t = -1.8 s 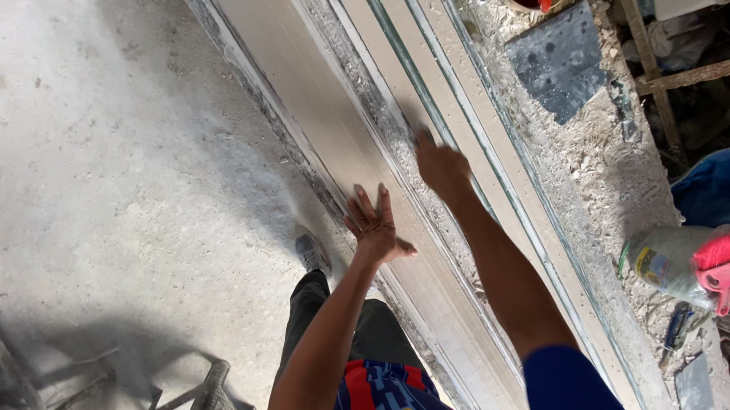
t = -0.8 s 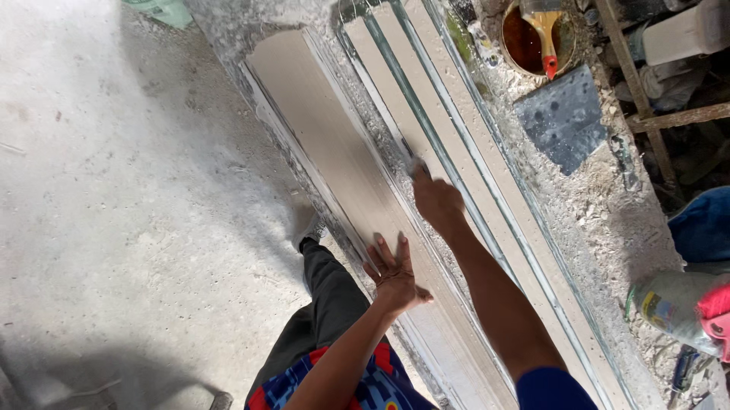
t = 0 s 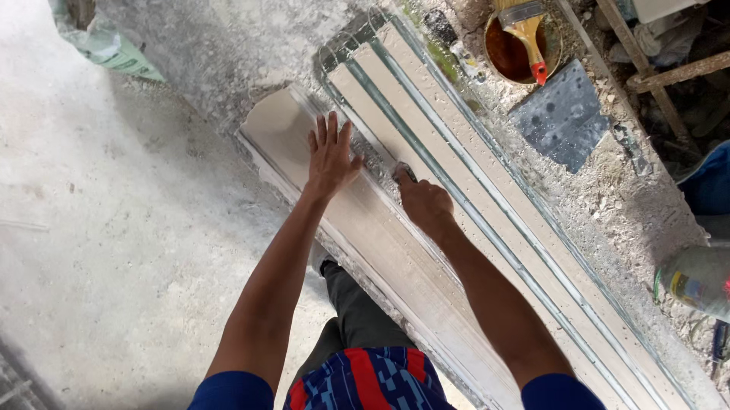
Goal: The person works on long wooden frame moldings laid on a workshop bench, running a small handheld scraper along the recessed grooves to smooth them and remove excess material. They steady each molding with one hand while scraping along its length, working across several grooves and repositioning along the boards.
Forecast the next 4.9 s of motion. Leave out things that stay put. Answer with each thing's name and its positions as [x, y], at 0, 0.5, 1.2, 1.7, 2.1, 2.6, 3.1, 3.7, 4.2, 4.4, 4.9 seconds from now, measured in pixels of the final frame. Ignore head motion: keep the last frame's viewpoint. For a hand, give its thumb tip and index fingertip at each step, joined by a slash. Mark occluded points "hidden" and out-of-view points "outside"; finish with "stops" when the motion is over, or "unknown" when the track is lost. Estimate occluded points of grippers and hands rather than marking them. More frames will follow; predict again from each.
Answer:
small handheld scraper: [405, 174] [422, 204] [436, 225] [364, 131] [419, 199] [350, 106] [380, 160] [401, 180] [366, 143] [381, 165] [383, 181]
left hand: [363, 157]/[348, 117] [339, 164]/[342, 131] [336, 143]/[339, 106] [337, 147]/[338, 109] [338, 144]/[340, 109] [330, 141]/[329, 105] [332, 140]/[333, 107] [330, 142]/[330, 110] [323, 140]/[325, 107] [327, 143]/[328, 112] [327, 153]/[328, 123]
right hand: [411, 192]/[405, 166] [422, 226]/[421, 195] [433, 244]/[433, 216] [361, 148]/[363, 122] [414, 216]/[414, 186] [348, 125]/[348, 99] [380, 182]/[378, 154] [396, 196]/[395, 170] [365, 166]/[362, 132] [378, 186]/[377, 159] [384, 205]/[378, 173]

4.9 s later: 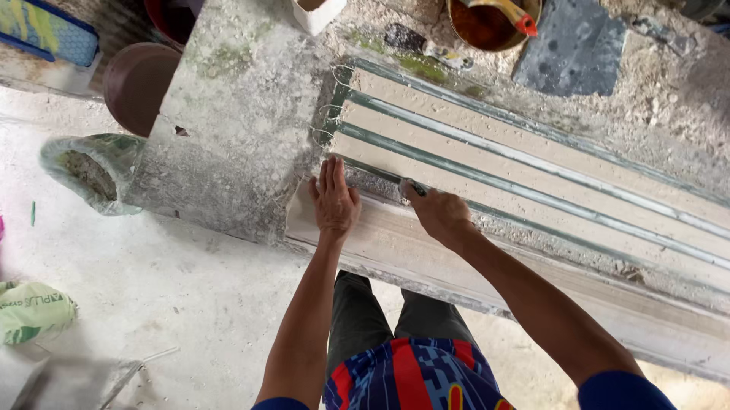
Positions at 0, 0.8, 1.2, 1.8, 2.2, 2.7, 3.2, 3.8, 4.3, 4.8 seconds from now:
small handheld scraper: [414, 188] [370, 175] [516, 272] [522, 246] [598, 261] [576, 264] [633, 288] outside [709, 311] outside
left hand: [350, 185]/[337, 159] [331, 192]/[320, 162] [344, 201]/[332, 168] [323, 213]/[311, 176] [378, 234]/[363, 195] [480, 240]/[454, 188] [463, 245]/[435, 200] [546, 249]/[540, 198] [611, 289]/[600, 233] [606, 290]/[603, 236]
right hand: [427, 209]/[405, 182] [390, 199]/[367, 173] [502, 281]/[521, 259] [520, 238]/[527, 242] [607, 250]/[604, 253] [572, 263]/[562, 257] [642, 287]/[629, 281] outside/[728, 314] [716, 309]/[708, 304] outside

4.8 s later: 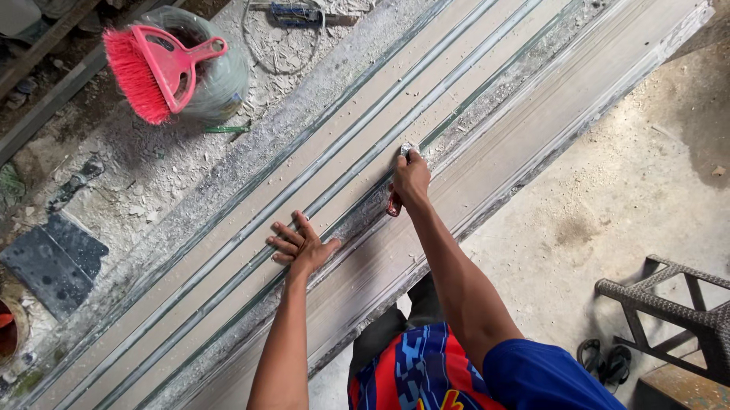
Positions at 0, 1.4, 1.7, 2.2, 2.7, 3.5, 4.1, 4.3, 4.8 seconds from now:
small handheld scraper: [406, 156] [476, 96] [512, 55] outside outside outside outside outside outside
left hand: [339, 243]/[294, 215] [333, 248]/[291, 222] [311, 239]/[268, 229] [507, 87]/[465, 74] [506, 156]/[468, 130] [510, 99]/[454, 132] [516, 89]/[456, 125] [537, 68]/[484, 106] [532, 37]/[489, 91]
right hand: [399, 154]/[406, 148] [474, 92]/[472, 93] [511, 49]/[513, 48] outside outside outside outside outside outside

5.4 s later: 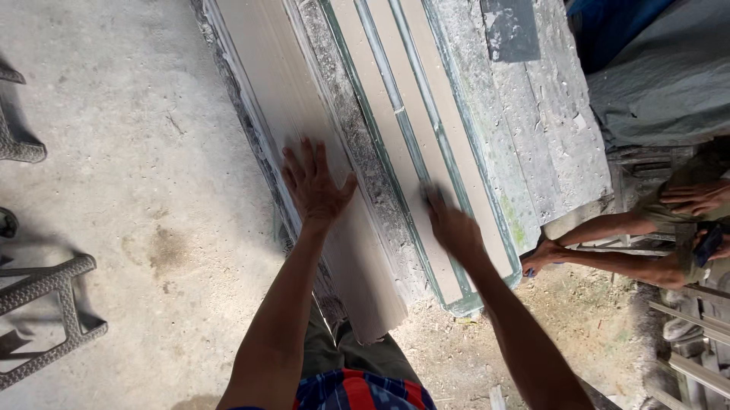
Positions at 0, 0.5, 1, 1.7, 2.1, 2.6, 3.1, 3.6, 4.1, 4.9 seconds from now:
small handheld scraper: [431, 194] [391, 78] [442, 144] [433, 126] [452, 159] [441, 146] [491, 232] [480, 199] [455, 126] [440, 84]
left hand: [354, 175]/[317, 139] [350, 176]/[319, 142] [355, 174]/[318, 144] [341, 168]/[313, 138] [342, 168]/[315, 139] [339, 157]/[309, 128] [361, 218]/[312, 178] [357, 228]/[306, 183] [355, 229]/[306, 183] [360, 235]/[315, 187]
right hand: [428, 205]/[429, 182] [388, 90]/[390, 84] [438, 158]/[438, 138] [431, 137]/[431, 123] [449, 165]/[448, 142] [441, 156]/[439, 136] [489, 245]/[488, 225] [479, 202]/[473, 188] [453, 124]/[450, 114] [443, 88]/[438, 83]

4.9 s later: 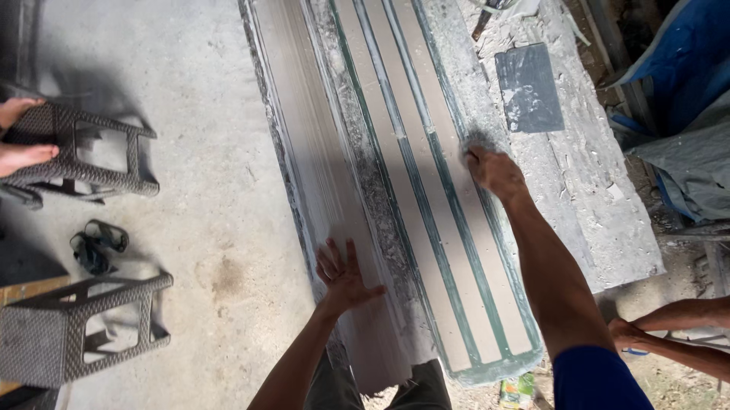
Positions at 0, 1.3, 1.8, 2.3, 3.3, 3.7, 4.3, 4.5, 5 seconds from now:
small handheld scraper: [471, 154] [447, 133] [441, 145] [438, 146] [421, 194] [410, 132] [396, 105] [397, 101] [386, 73]
left hand: [386, 292]/[347, 241] [345, 178]/[354, 167] [332, 100]/[298, 69] [342, 108]/[330, 80] [372, 94]/[364, 56] [366, 90]/[366, 54] [359, 90]/[361, 59] [357, 82]/[358, 48] [354, 83]/[352, 54]
right hand: [473, 158]/[470, 153] [458, 154]/[443, 142] [431, 161]/[438, 145] [431, 159]/[434, 139] [410, 209]/[417, 191] [399, 141]/[402, 127] [390, 117]/[394, 108] [391, 114]/[397, 98] [380, 87]/[385, 76]

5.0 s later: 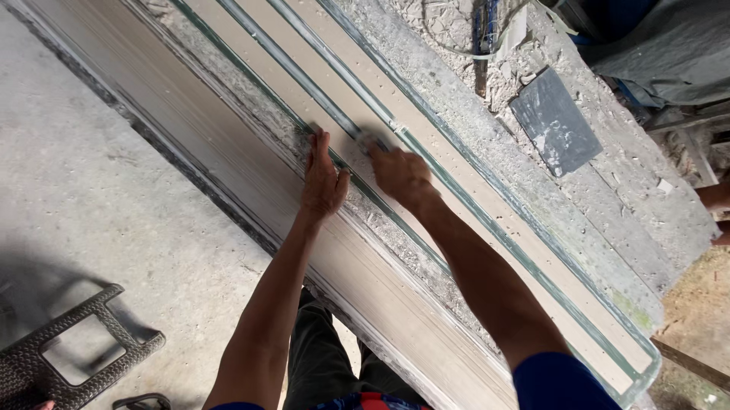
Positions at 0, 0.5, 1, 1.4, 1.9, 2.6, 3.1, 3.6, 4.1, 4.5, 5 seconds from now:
small handheld scraper: [373, 142] [449, 185] [402, 128] [399, 141] [486, 181] [409, 93] [515, 211] [404, 89] [417, 102] [437, 123] [363, 39]
left hand: [342, 167]/[322, 134] [380, 144]/[331, 96] [372, 154]/[329, 103] [375, 159]/[338, 97] [336, 179]/[338, 125] [327, 180]/[317, 114] [331, 181]/[317, 123] [372, 167]/[328, 110] [400, 192]/[359, 138] [328, 103]/[272, 57] [320, 106]/[262, 54]
right hand: [376, 162]/[371, 143] [448, 203]/[446, 182] [404, 146]/[401, 134] [403, 156]/[400, 137] [483, 199]/[481, 179] [406, 103]/[401, 95] [514, 222]/[509, 212] [402, 103]/[401, 96] [415, 112]/[414, 106] [431, 129]/[434, 116] [362, 50]/[365, 49]

